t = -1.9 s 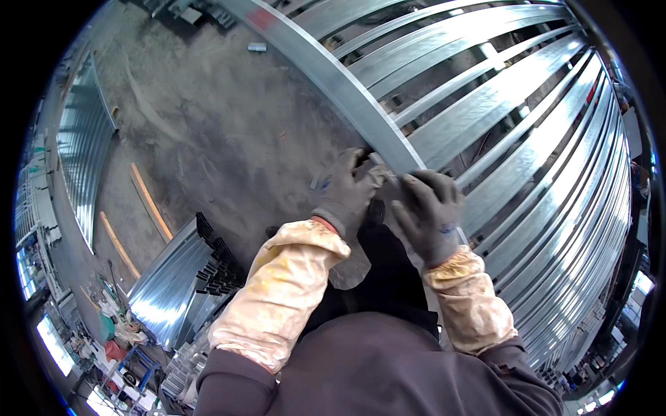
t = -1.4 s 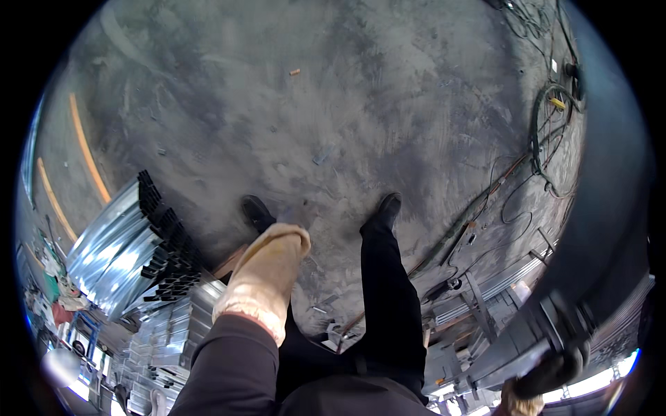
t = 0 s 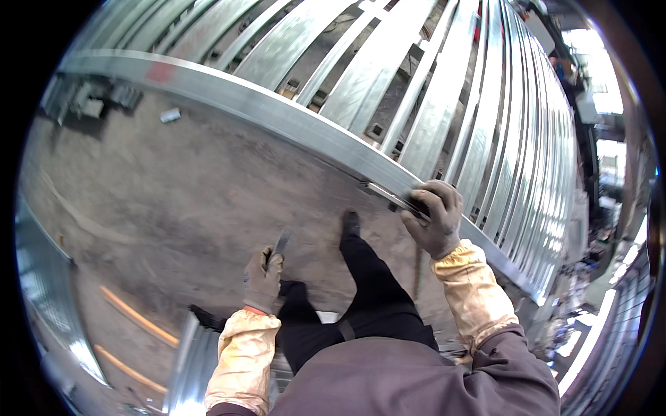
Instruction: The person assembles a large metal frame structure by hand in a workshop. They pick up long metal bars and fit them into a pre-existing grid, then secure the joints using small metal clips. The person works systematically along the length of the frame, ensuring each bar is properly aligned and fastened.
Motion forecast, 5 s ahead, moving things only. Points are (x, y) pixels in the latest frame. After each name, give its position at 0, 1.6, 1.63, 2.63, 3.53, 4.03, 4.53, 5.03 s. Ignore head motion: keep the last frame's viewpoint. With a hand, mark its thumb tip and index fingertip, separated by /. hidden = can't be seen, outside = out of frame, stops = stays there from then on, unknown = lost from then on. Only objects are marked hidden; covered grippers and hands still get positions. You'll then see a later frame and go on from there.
small flat metal shim: (280, 245) (383, 198) (384, 199) (386, 207) (372, 203) (373, 204) (365, 200) (376, 205)
narrow metal strip: (393, 199) (395, 206) (396, 207) (400, 214) (384, 209) (382, 211) (376, 207) (399, 214)
left hand: (279, 258)/(277, 253) (365, 202)/(382, 187) (363, 202)/(381, 184) (364, 208)/(370, 205) (353, 209)/(361, 207) (358, 207)/(363, 207) (354, 204)/(359, 203) (355, 215)/(367, 205)
right hand: (406, 216)/(416, 195) (405, 221)/(410, 213) (410, 224)/(414, 217) (420, 231)/(419, 225) (406, 217)/(403, 222) (401, 219)/(397, 216) (395, 218)/(394, 217) (404, 229)/(403, 221)

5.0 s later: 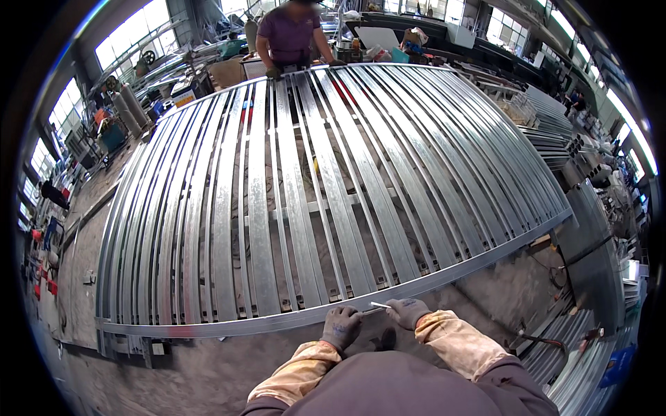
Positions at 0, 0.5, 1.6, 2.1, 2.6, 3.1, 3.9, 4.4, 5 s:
long galvanized edge rail: (359, 305) (359, 305) (359, 305) (359, 305) (359, 305) (382, 302) (390, 307) (396, 306) (391, 311)
narrow metal strip: (382, 306) hidden (372, 319) (371, 317) (372, 317) hidden hidden hidden hidden
left hand: (361, 324)/(362, 316) (369, 331)/(369, 320) (355, 318)/(355, 311) (367, 315)/(366, 311) (367, 318)/(366, 314) (377, 312)/(376, 299) (369, 296)/(367, 293) (371, 295)/(368, 293) (327, 294)/(320, 284)
right hand: (388, 311)/(389, 306) (378, 330)/(374, 325) (382, 307)/(378, 328) (379, 307)/(374, 327) (375, 308)/(370, 325) (375, 309)/(372, 324) (372, 314)/(371, 332) (372, 315)/(373, 329) (445, 268)/(451, 281)

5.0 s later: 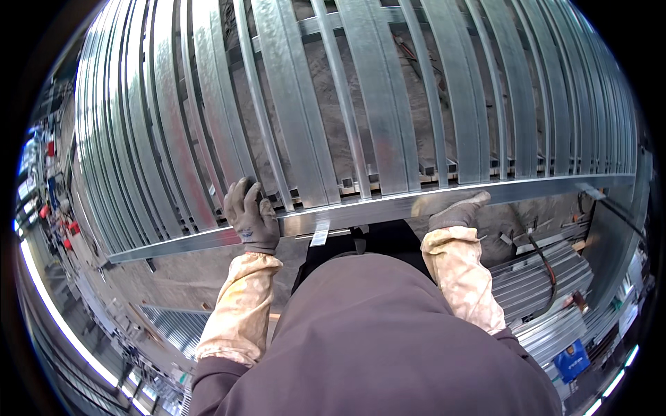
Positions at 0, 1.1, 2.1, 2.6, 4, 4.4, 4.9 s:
long galvanized edge rail: (369, 211) (368, 181) (335, 184) (337, 183) (251, 219) (256, 221) (255, 195)
left hand: (267, 200)/(258, 185) (348, 233)/(343, 227) (260, 226)/(244, 209) (194, 220)/(183, 215) (150, 250)/(132, 234) stops
right hand: (467, 176)/(471, 186) (465, 149)/(485, 158) (466, 153)/(486, 157) (476, 157)/(497, 159) (174, 253)/(155, 225) (179, 252)/(159, 223) (157, 235)/(151, 222)

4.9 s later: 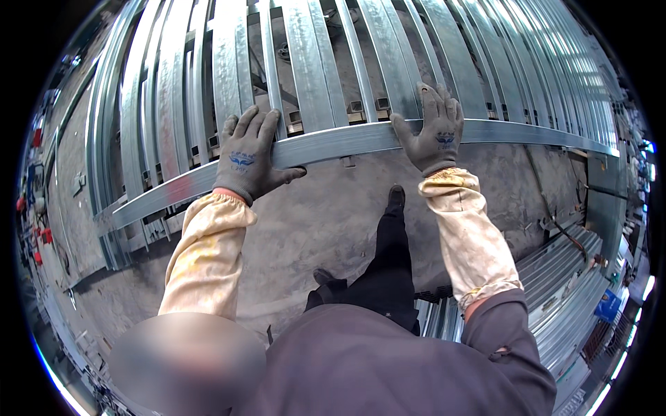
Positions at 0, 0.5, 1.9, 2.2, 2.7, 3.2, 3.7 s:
long galvanized edge rail: (481, 131) (484, 131) (479, 77) stops
short rectangular metal tube offcut: hidden hidden (296, 160) (301, 167) (306, 182) (332, 144) (338, 150)
left hand: (295, 173)/(276, 110) (290, 170)/(276, 113) (301, 169)/(293, 164) (302, 178)/(296, 173) (310, 195)/(301, 178) (324, 157)/(316, 138) (330, 155)/(322, 136)
right hand: (392, 120)/(421, 87) (408, 112)/(423, 87) unknown

